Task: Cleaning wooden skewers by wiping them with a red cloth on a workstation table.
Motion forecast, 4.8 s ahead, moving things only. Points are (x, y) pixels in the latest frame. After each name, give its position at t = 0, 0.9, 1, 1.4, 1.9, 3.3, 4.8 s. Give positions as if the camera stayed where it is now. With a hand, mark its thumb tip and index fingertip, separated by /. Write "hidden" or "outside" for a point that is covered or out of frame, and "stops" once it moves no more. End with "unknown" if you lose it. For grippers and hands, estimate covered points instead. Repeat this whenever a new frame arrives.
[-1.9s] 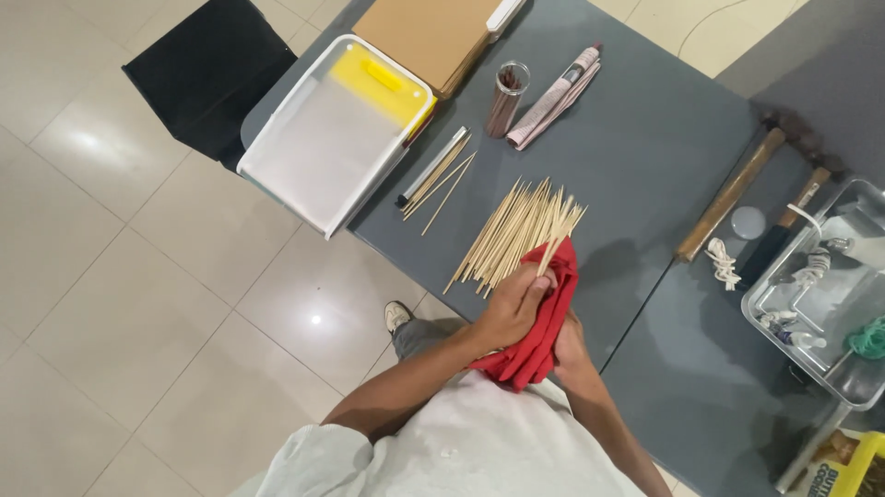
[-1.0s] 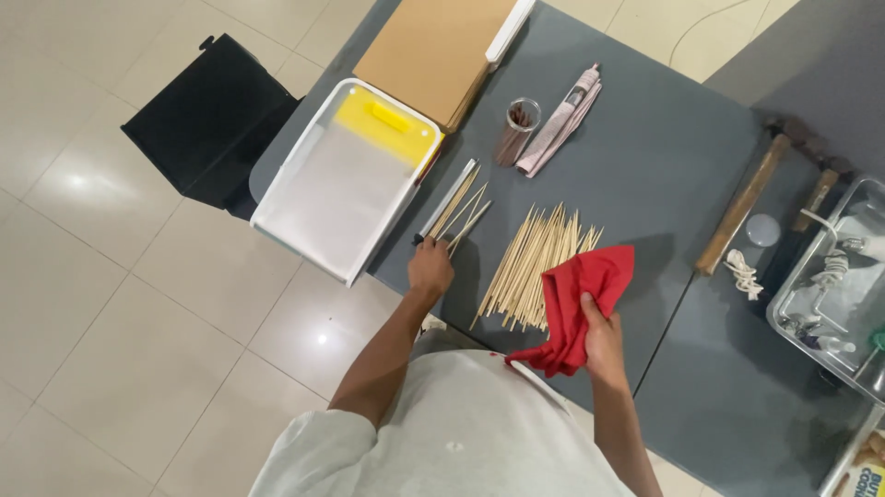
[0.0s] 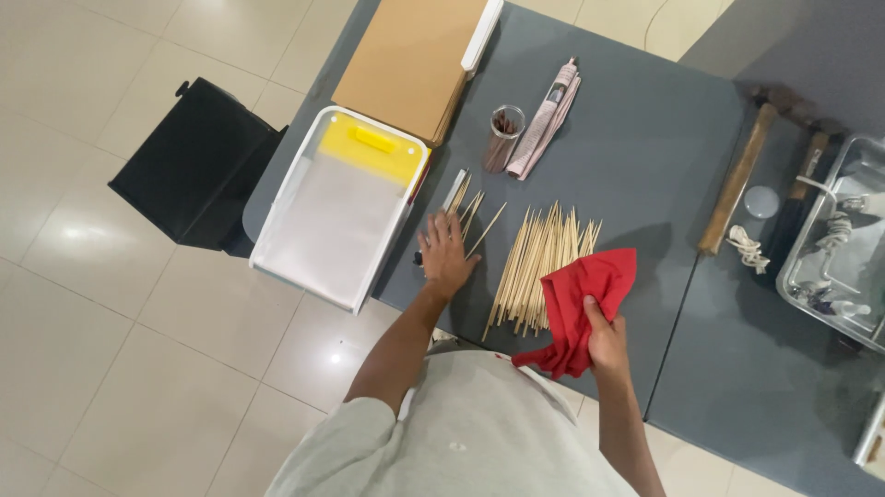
red cloth: (581, 304) (611, 308) (621, 312) (649, 330) (654, 322) (592, 318) (553, 319)
wooden skewer: hidden hidden hidden hidden (573, 251) hidden (460, 229)
left hand: (475, 256)/(454, 216) (503, 285)/(496, 274) (503, 283)/(497, 274) (509, 281)/(503, 277) (568, 292)/(565, 289) (575, 286)/(579, 277) (456, 273)/(445, 240)
right hand: (591, 297)/(582, 291) (620, 300)/(609, 295) (631, 304)/(618, 299) (663, 322)/(649, 315) (660, 320)/(649, 308) (581, 318)/(579, 318) (542, 311)/(543, 311)

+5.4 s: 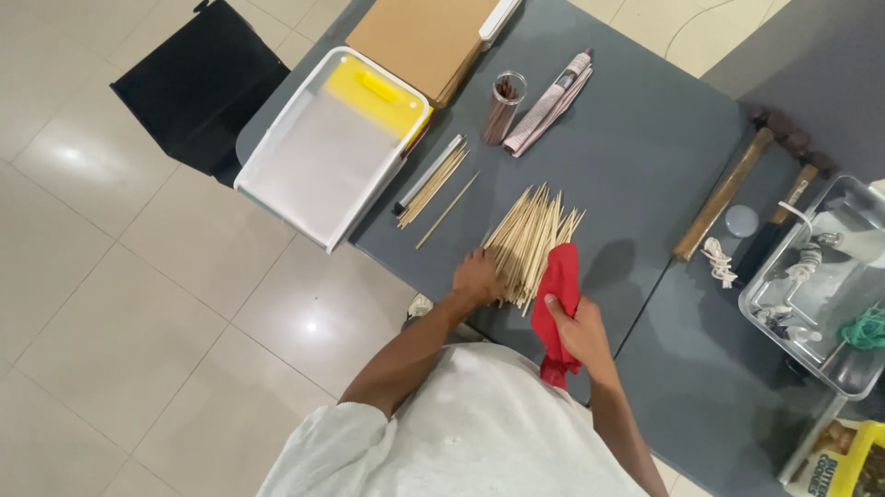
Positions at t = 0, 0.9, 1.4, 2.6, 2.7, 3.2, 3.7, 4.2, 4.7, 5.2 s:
red cloth: (557, 306) (609, 347) (626, 328) (471, 274) (456, 272) (425, 280) (487, 303) (580, 334) (602, 324) (601, 321)
wooden skewer: hidden (481, 233) (510, 213) (474, 211) (460, 206) (404, 196) (461, 165) (453, 186) stops
wooden skewer: hidden hidden hidden hidden hidden (465, 256) (465, 256) (465, 256) (495, 232) (488, 232)
left hand: (500, 269)/(488, 247) (485, 258)/(480, 247) (517, 256)/(511, 252) (450, 242)/(457, 243) (449, 235)/(461, 243) (391, 193)/(407, 194) (436, 197)/(440, 195) (458, 220)/(452, 201) (478, 269)/(476, 256) (469, 265)/(461, 261)
right hand: (549, 297)/(550, 302) (603, 339)/(605, 339) (618, 322)/(608, 314) (470, 267)/(468, 263) (448, 270)/(447, 265) (417, 277)/(421, 278) (481, 299)/(487, 291) (578, 327)/(582, 320) (599, 314)/(600, 304) (597, 312)/(597, 307)

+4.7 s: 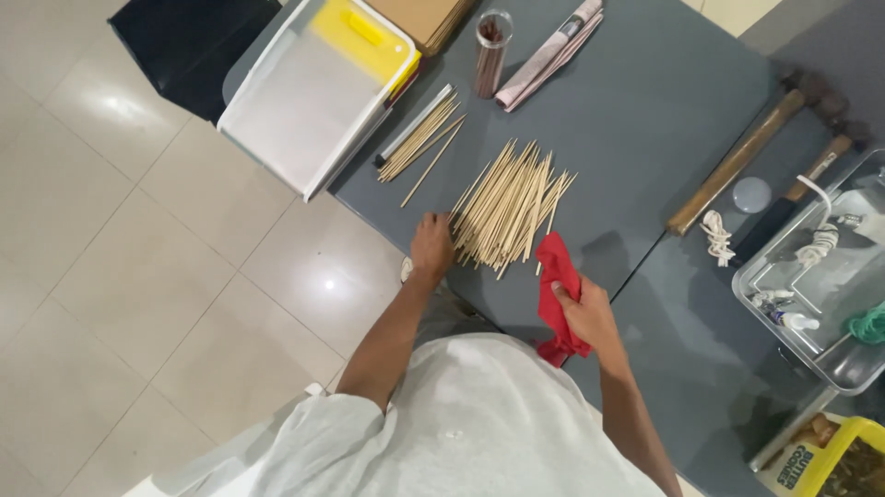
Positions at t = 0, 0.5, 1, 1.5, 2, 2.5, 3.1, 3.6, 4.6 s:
red cloth: (559, 293) (559, 290) (556, 247) (528, 183) (410, 192) (456, 212) (475, 233) (538, 279) (546, 262)
wooden skewer: hidden hidden hidden (478, 196) (394, 112) (415, 113) hidden hidden hidden
left hand: (447, 231)/(445, 218) (439, 227)/(432, 222) (471, 221)/(470, 212) (461, 204)/(468, 195) (396, 124)/(401, 126) (393, 148)/(410, 129) (417, 177)/(416, 166) (436, 208)/(437, 200) (521, 277)/(524, 271)
right hand: (555, 282)/(561, 273) (554, 280)/(558, 276) (553, 244)/(549, 235) (512, 180)/(501, 174) (399, 187)/(403, 186) (447, 207)/(451, 209) (467, 227)/(472, 227) (533, 272)/(535, 271) (538, 260)/(541, 251)

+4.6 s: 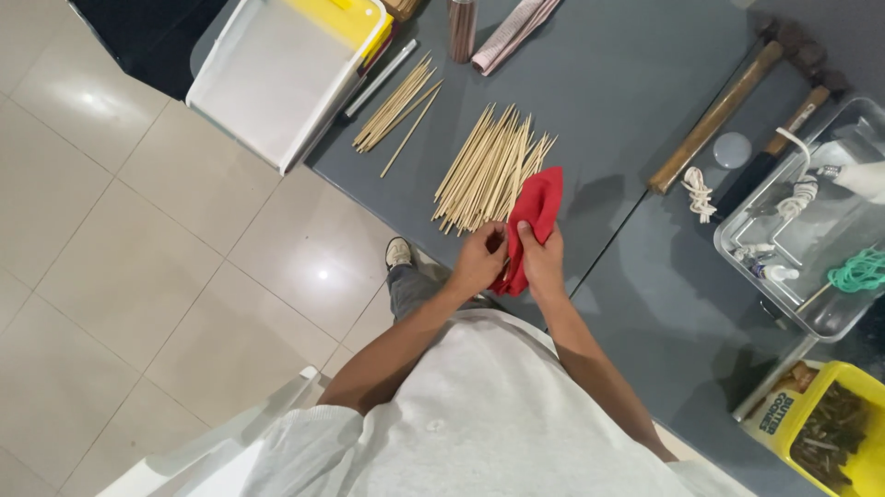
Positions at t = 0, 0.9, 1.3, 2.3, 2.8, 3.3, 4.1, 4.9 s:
red cloth: (532, 224) (450, 227) (423, 209) (486, 231) (526, 249) (518, 206) (618, 187) (441, 161)
wooden skewer: hidden (421, 157) (381, 108) hidden hidden hidden hidden hidden
wooden skewer: hidden hidden hidden hidden hidden (509, 130) (418, 199) (446, 126)
left hand: (508, 241)/(511, 235) (412, 151)/(428, 150) (371, 128)/(379, 128) (447, 189)/(440, 177) (443, 183)/(440, 183) (476, 214)/(480, 207) (411, 211)/(410, 201) (405, 173)/(410, 166)
right hand: (524, 223)/(527, 213) (443, 228)/(446, 226) (416, 207)/(422, 202) (480, 225)/(487, 228) (520, 243)/(522, 245) (514, 208)/(509, 203) (641, 170)/(625, 168) (438, 145)/(434, 139)

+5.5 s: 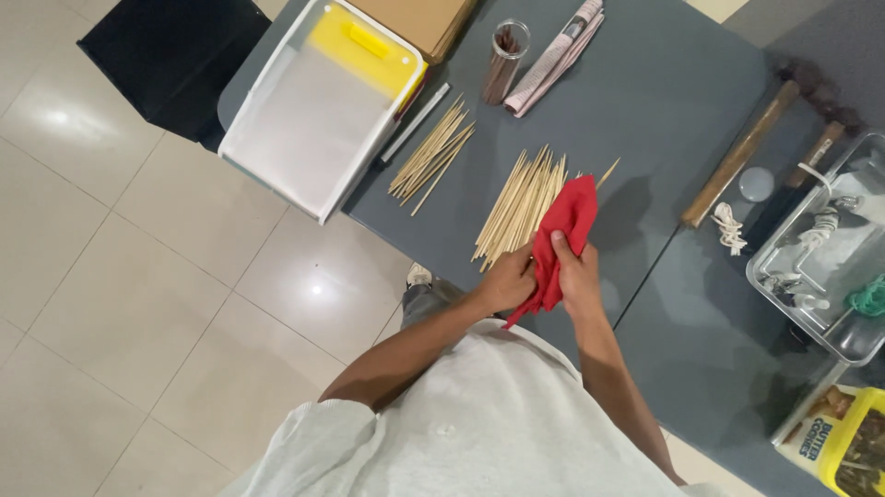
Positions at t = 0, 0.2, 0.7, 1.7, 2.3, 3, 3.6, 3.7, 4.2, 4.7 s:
red cloth: (561, 237) (586, 253) (570, 296) (522, 268) (497, 255) (547, 275) (593, 268) (593, 272) (592, 285) (618, 263)
wooden skewer: (586, 197) (624, 206) (582, 197) (504, 178) (434, 148) hidden hidden hidden hidden hidden
wooden skewer: hidden hidden hidden hidden hidden hidden hidden hidden (508, 210) (658, 228)
left hand: (532, 260)/(544, 245) (545, 260)/(550, 258) (567, 259)/(574, 261) (503, 216)/(515, 214) (423, 198)/(431, 164) (499, 232)/(500, 216) (502, 232)/(502, 224) (503, 237)/(502, 231) (494, 240)/(490, 241) (581, 282)/(580, 276)
right hand: (558, 232)/(551, 227) (581, 248)/(574, 246) (565, 292)/(561, 291) (515, 263)/(510, 258) (492, 249)/(491, 248) (543, 270)/(544, 271) (588, 265)/(582, 260) (590, 261)/(584, 254) (589, 276)/(582, 272) (610, 256)/(598, 252)

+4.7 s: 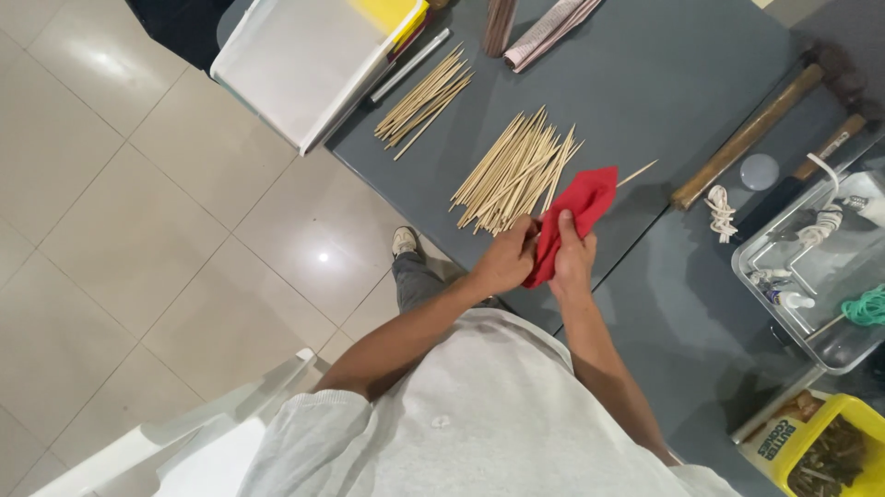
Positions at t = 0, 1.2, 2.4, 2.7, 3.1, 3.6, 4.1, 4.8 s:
red cloth: (573, 221) (485, 204) (497, 228) (510, 223) (544, 239) (574, 264) (574, 249) (581, 185)
wooden skewer: (615, 186) (454, 124) (413, 89) hidden hidden hidden hidden hidden
left hand: (532, 237)/(532, 231) (463, 159)/(474, 156) (411, 116)/(405, 83) (414, 120)/(403, 83) (478, 192)/(469, 171) (482, 183)/(484, 182) (479, 185)/(471, 183) (534, 230)/(542, 224)
right hand: (564, 213)/(554, 209) (473, 199)/(471, 200) (497, 209)/(494, 216) (506, 207)/(507, 213) (539, 222)/(539, 226) (568, 256)/(567, 255) (567, 236)/(567, 237) (573, 187)/(565, 178)

